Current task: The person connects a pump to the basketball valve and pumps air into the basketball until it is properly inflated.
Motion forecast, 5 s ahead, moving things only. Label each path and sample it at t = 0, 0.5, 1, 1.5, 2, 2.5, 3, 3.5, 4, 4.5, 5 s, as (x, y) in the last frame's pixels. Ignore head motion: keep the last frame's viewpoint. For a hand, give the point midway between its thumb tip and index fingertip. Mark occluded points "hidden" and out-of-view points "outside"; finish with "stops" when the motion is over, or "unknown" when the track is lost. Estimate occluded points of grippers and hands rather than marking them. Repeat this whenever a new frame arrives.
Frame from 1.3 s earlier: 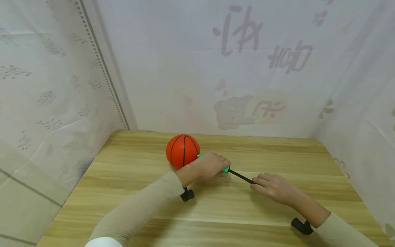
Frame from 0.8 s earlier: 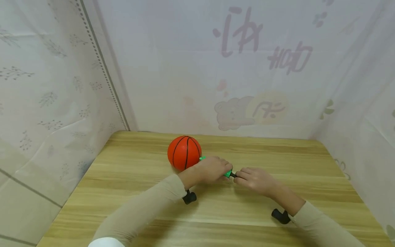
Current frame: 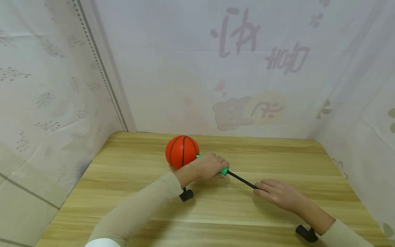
green hand pump with black plunger: (214, 165) (215, 166) (215, 167) (213, 164) (214, 165) (215, 166) (214, 165) (215, 165) (217, 164) (220, 162) (222, 161)
left hand: (220, 175) (222, 177) (222, 177) (220, 174) (222, 175) (223, 176) (221, 174) (223, 176) (225, 172) (209, 156) (195, 155)
right hand: (252, 194) (233, 181) (240, 187) (253, 193) (236, 181) (238, 185) (254, 193) (235, 181) (234, 175) (238, 171) (240, 168)

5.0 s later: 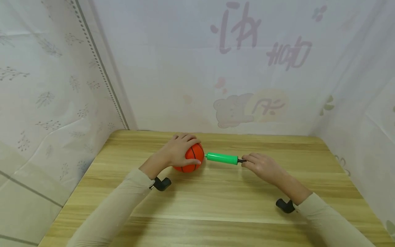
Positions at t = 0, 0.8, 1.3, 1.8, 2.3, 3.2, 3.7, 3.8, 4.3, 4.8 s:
right hand: (241, 166) (236, 170) (234, 165) (213, 156) (200, 158) (206, 162) (207, 162) (207, 162) (208, 162) (210, 162)

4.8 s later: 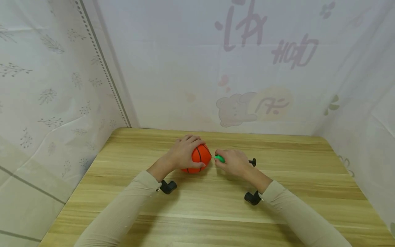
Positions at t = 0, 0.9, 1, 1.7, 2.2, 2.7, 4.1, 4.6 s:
green hand pump with black plunger: (233, 161) (235, 161) (234, 161) (246, 158) (249, 161) (252, 164) (249, 164) (248, 162)
right hand: (212, 161) (214, 162) (214, 162) (226, 158) (234, 161) (237, 164) (234, 165) (236, 162)

